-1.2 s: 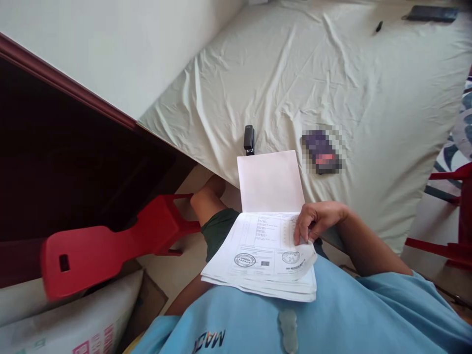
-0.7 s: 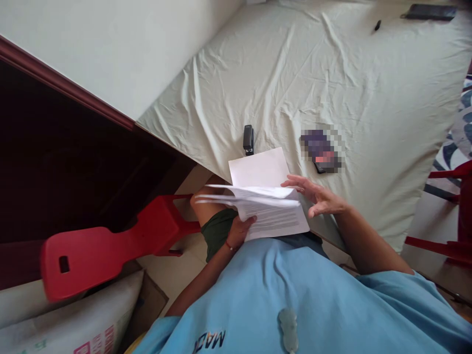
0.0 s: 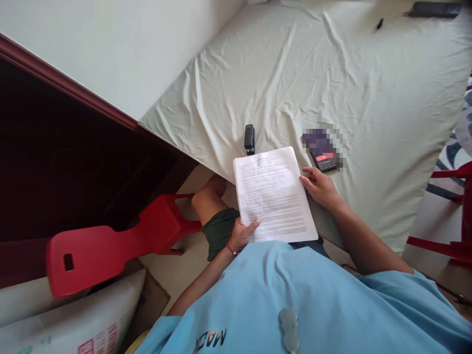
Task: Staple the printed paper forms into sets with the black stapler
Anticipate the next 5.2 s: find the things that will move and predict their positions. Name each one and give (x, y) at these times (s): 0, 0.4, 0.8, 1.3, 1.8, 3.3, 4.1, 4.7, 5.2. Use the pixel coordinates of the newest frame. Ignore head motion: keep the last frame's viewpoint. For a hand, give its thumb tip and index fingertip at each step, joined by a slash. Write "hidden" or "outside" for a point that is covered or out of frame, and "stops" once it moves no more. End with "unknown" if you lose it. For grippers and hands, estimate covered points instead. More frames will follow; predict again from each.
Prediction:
stack of printed paper forms: (274, 197) (282, 196) (278, 198) (279, 199) (277, 201) (276, 186) (278, 194) (266, 178) (262, 173)
left hand: (260, 219)/(261, 212) (266, 220)/(268, 216) (251, 183)/(255, 178) (258, 182)/(263, 179) (261, 180)/(265, 175) (251, 163)/(252, 166) unknown
right hand: (298, 178)/(299, 172) (294, 187)/(292, 186) (295, 189)/(291, 185) (298, 178)/(303, 163) (252, 155)/(245, 152) (262, 146)/(244, 141) (261, 145)/(261, 149) (268, 132)/(265, 139) (277, 127)/(277, 120)

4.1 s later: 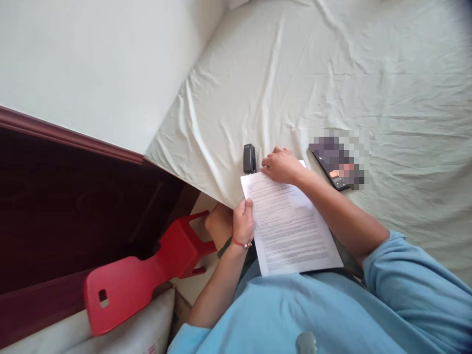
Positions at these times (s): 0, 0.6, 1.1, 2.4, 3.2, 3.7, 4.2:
stack of printed paper forms: (289, 221) (274, 204) (268, 198) (265, 194) stops
right hand: (262, 168)/(264, 170) (268, 153)/(267, 158) (277, 144)/(277, 136) (270, 147)/(279, 149) (273, 143)/(282, 149) stops

